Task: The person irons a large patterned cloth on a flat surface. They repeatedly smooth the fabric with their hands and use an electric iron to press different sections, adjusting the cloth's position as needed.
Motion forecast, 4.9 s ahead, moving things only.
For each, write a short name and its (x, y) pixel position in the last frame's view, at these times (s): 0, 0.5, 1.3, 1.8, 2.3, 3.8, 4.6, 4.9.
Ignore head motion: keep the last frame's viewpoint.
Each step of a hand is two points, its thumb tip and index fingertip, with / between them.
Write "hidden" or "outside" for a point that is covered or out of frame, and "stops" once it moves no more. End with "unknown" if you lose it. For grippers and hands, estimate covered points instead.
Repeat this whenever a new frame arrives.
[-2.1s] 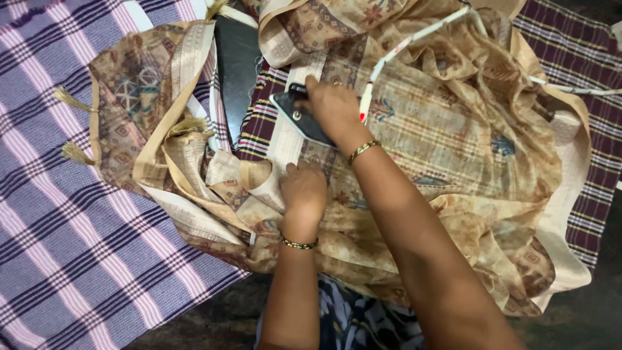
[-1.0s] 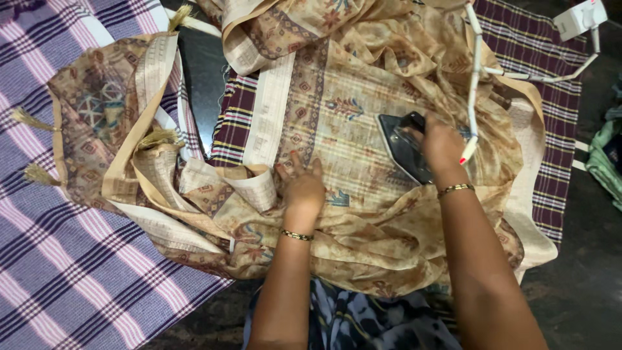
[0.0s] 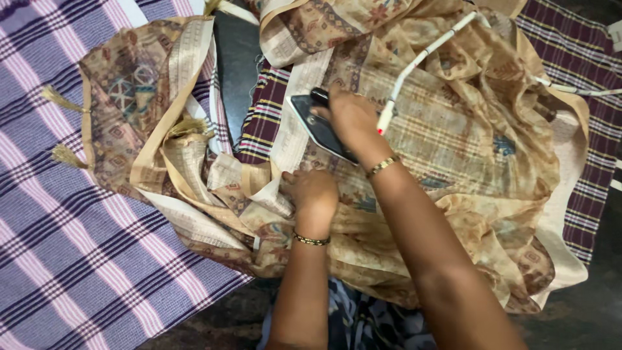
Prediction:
black electric iron: (325, 122) (298, 140) (437, 137) (483, 155) (582, 201) outside stops
beige patterned saree: (403, 165) (395, 166) (384, 153) (397, 147) (427, 140) (417, 151) (393, 151) (395, 157)
left hand: (329, 181)/(314, 176) (315, 177)/(310, 177) (386, 173)/(375, 162) (454, 219)/(452, 183) (452, 211)/(471, 199) (396, 164)/(397, 146) (296, 165)/(280, 170) (335, 141)/(342, 116)
right hand: (312, 111)/(334, 98) (286, 141)/(297, 125) (438, 121)/(458, 112) (488, 148)/(498, 135) (589, 189)/(607, 187) (424, 235)/(411, 232) (480, 184)/(483, 169) (405, 174)/(402, 134)

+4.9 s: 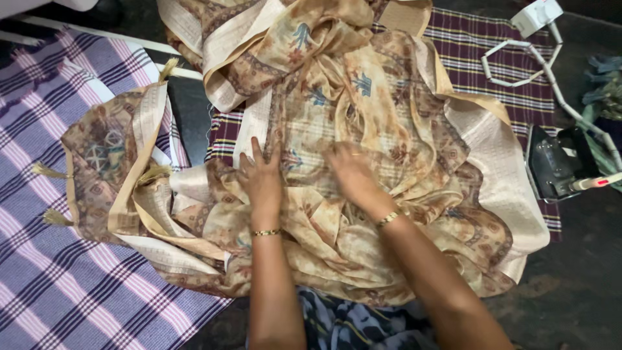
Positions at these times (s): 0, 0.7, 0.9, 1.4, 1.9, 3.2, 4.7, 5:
beige patterned saree: (326, 170) (316, 175) (309, 170) (306, 163) (307, 159) (327, 159) (331, 150) (330, 152)
left hand: (270, 169)/(272, 147) (216, 179)/(212, 181) (220, 170)/(218, 163) (182, 176)/(154, 181) (337, 178)/(337, 159) (247, 166)/(231, 143) (387, 199)/(389, 171) (386, 200)/(387, 176)
right hand: (339, 182)/(325, 150) (273, 222)/(263, 219) (274, 199)/(267, 192) (266, 178)/(256, 159) (385, 151)/(390, 140) (426, 178)/(426, 165) (510, 118)/(520, 101) (472, 121)/(470, 113)

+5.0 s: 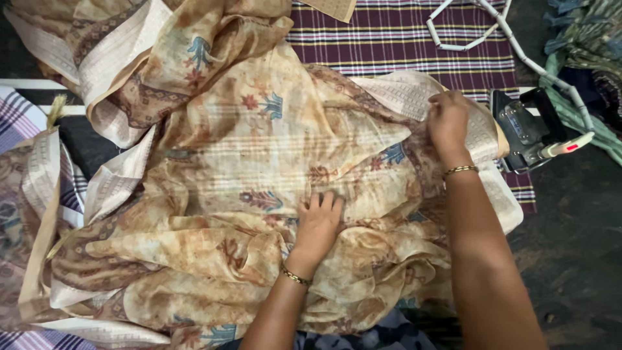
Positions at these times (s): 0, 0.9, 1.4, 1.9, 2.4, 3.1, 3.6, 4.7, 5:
beige patterned saree: (277, 180) (268, 177) (270, 178) (262, 181) (256, 187) (252, 185) (257, 182) (292, 171) (299, 172)
left hand: (345, 226)/(342, 199) (317, 203)/(306, 173) (309, 200)/(289, 172) (314, 211)/(291, 173) (313, 215)/(297, 176) (313, 215)/(296, 175) (312, 213)/(291, 176) (298, 191)/(261, 167) (339, 201)/(329, 181)
right hand: (436, 108)/(432, 100) (326, 114)/(324, 100) (428, 26)/(429, 21) (290, 72)/(285, 53) (277, 72)/(269, 72) (256, 65)/(260, 47) unknown

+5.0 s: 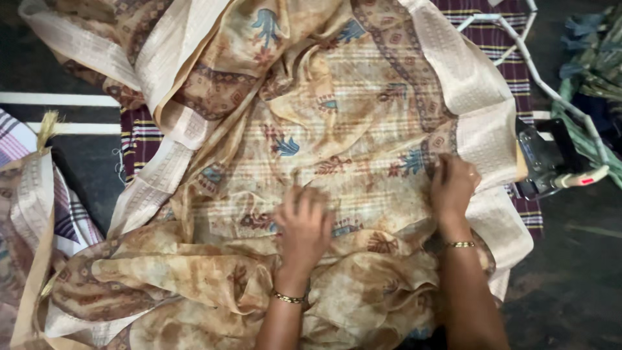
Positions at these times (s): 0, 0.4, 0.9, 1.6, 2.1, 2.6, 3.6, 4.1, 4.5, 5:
beige patterned saree: (292, 185) (295, 182) (299, 181) (300, 191) (301, 197) (294, 196) (290, 187) (298, 190) (296, 187) (299, 193)
left hand: (332, 215)/(323, 195) (358, 249)/(371, 235) (379, 271)/(384, 265) (370, 274)/(380, 261) (379, 270)/(373, 256) (354, 258)/(340, 221) (313, 213)/(278, 187) (317, 217)/(278, 185) (254, 191)/(223, 168) (249, 214)/(222, 198)
right hand: (438, 165)/(440, 157) (471, 211)/(487, 195) (503, 239)/(507, 236) (457, 209)/(481, 189) (476, 208)/(486, 192) (473, 179)/(484, 166) (349, 106)/(355, 76) (362, 119)/(368, 91) (391, 206)/(395, 191) (442, 183)/(446, 168)

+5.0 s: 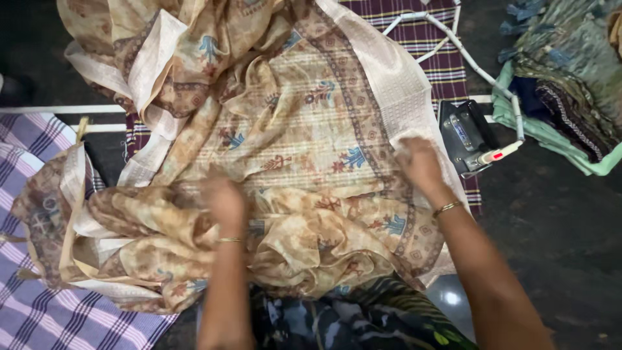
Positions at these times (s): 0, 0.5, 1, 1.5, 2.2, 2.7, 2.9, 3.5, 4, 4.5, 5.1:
black electric iron: (465, 135) (461, 139) (477, 131) (402, 132) (376, 137) (399, 140) (393, 141) (422, 95) (415, 145) (398, 176) (396, 111)
left hand: (233, 184)/(212, 171) (381, 240)/(388, 205) (403, 224)/(414, 195) (419, 230)/(421, 205) (409, 211)/(410, 201) (425, 221)/(426, 209) (425, 223)/(424, 207) (315, 202)/(277, 165) (298, 222)/(255, 182) (294, 227)/(250, 183) (297, 226)/(249, 183)
right hand: (398, 155)/(402, 141) (463, 133)/(484, 117) (479, 123)/(493, 113) (401, 137)/(406, 115) (370, 148)/(365, 129) (393, 150)/(392, 129) (388, 151)/(388, 133) (424, 82)/(436, 76) (416, 133)/(429, 122) (399, 165)/(404, 152) (398, 93)/(410, 87)

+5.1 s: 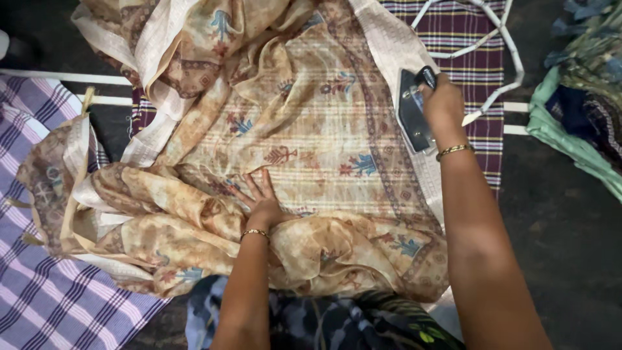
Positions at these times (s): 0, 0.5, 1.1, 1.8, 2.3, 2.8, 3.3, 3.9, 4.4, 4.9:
black electric iron: (418, 109) (440, 103) (435, 156) (362, 156) (380, 99) (437, 102) (429, 145) (397, 131) (417, 97) (405, 134)
right hand: (422, 89)/(436, 84) (449, 84)/(465, 82) (435, 140)/(451, 137) (355, 162)/(354, 141) (381, 83)/(393, 71) (449, 83)/(465, 81) (430, 130)/(443, 123) (394, 120)/(401, 104) (421, 77)/(439, 71) (407, 118)/(425, 116)

